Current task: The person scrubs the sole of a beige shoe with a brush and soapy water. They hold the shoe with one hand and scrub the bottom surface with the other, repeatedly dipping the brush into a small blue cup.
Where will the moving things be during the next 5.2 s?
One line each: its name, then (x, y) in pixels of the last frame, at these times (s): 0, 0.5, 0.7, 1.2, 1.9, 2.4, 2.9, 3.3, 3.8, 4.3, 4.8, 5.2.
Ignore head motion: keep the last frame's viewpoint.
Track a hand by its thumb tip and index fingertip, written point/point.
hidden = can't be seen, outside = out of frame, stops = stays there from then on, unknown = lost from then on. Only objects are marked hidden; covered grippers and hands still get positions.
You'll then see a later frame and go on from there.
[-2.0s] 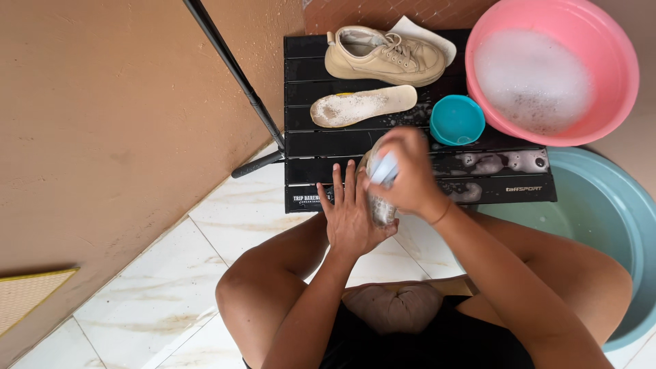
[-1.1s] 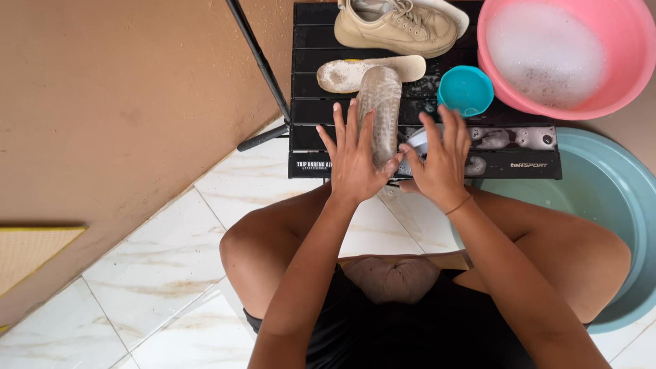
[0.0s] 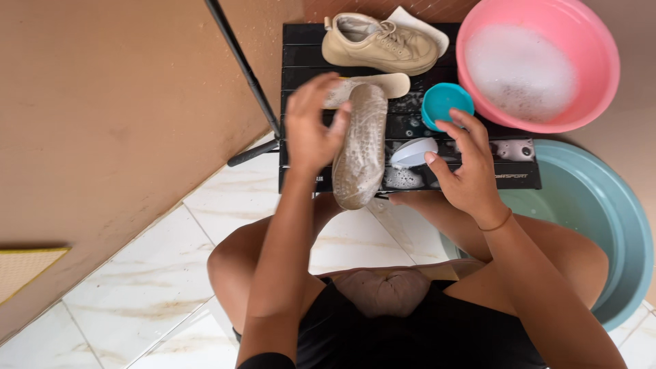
pale blue scrub brush: (414, 153) (414, 153) (414, 150) (410, 156) (385, 143) (355, 154) (372, 121) (364, 170) (383, 160) (388, 136) (364, 170) (374, 109)
left hand: (349, 105)/(343, 84) (369, 170)/(362, 147) (370, 181)/(360, 150) (382, 190)/(367, 145) (379, 201)/(343, 145) (380, 192)/(337, 152) (381, 190)/(339, 152) (376, 192)/(339, 151) (378, 205)/(355, 141) (379, 210)/(357, 141) (380, 209)/(343, 144) (378, 208)/(343, 148)
right hand: (428, 151)/(438, 122) (413, 157)/(419, 132) (400, 160)/(410, 135) (390, 165)/(410, 150) (373, 160)/(376, 134) (351, 177)/(344, 159) (363, 137)/(363, 117) (358, 196)/(352, 178) (363, 173)/(374, 151) (375, 150)/(380, 128) (354, 191)/(357, 168) (369, 126)/(370, 103)

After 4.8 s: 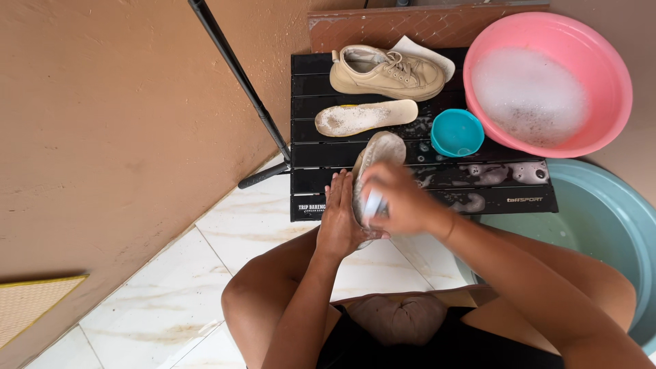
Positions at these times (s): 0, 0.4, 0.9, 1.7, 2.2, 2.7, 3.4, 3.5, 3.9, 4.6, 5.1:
beige shoe with soapy sole: (376, 184) (375, 187) (374, 187) (375, 184) (376, 183) (377, 178) (384, 197) stops
pale blue scrub brush: (374, 203) (381, 142) (374, 163) (372, 172) (373, 131) (388, 119) (401, 150) (399, 152) (399, 156) (393, 197) (409, 174)
left hand: (390, 239)/(351, 174) (389, 238)/(352, 178) (390, 236)/(352, 178) (390, 229)/(355, 177) (392, 226)/(356, 177) (393, 228)/(364, 173) (395, 245)/(370, 190) (401, 244)/(369, 190) (404, 235)/(372, 181) (403, 235)/(371, 178) (403, 241)/(371, 179)
right hand: (364, 222)/(366, 200) (376, 157)/(377, 135) (370, 182)/(365, 160) (364, 191)/(362, 173) (362, 149)/(366, 121) (374, 130)/(386, 108) (390, 165)/(396, 143) (389, 166)/(395, 146) (387, 171)/(390, 155) (384, 214)/(382, 196) (398, 188)/(402, 171)

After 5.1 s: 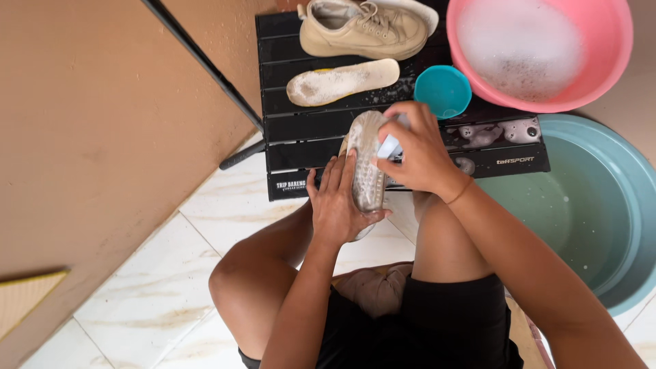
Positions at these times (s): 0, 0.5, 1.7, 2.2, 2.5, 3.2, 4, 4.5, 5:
pale blue scrub brush: (392, 144) (366, 192) (371, 205) (392, 141) (387, 156) (372, 204) (385, 167) (392, 153) (375, 186)
left hand: (389, 215)/(352, 151) (380, 214)/(351, 155) (373, 209)/(349, 151) (387, 220)/(352, 150) (387, 218)/(352, 152) (377, 214)/(350, 153) (385, 216)/(351, 150) stops
right hand: (381, 159)/(384, 141) (363, 215)/(357, 198) (369, 222)/(361, 211) (383, 158)/(386, 140) (379, 173)/(381, 156) (371, 221)/(369, 210) (376, 182)/(380, 168) (382, 170)/(387, 153) (369, 205)/(368, 190)

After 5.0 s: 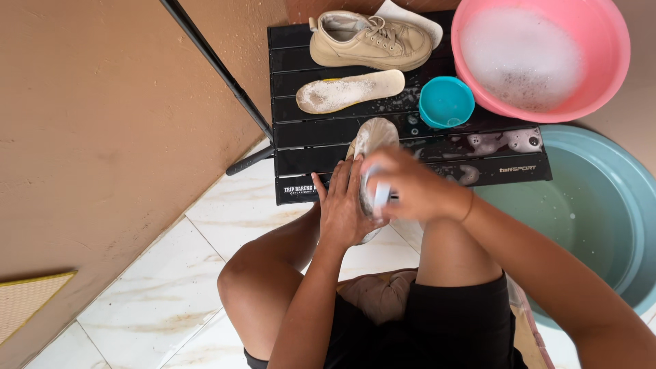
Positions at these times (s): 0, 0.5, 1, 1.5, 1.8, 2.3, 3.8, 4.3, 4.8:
pale blue scrub brush: (381, 191) (371, 176) (369, 142) (382, 112) (393, 109) (383, 115) (379, 179) (396, 150) (386, 191)
right hand: (375, 209)/(375, 194) (365, 193)/(361, 174) (363, 159)/(365, 139) (372, 123)/(379, 105) (384, 115)/(390, 100) (369, 128)/(382, 106) (368, 196)/(370, 176) (386, 166)/(388, 153) (378, 210)/(376, 191)

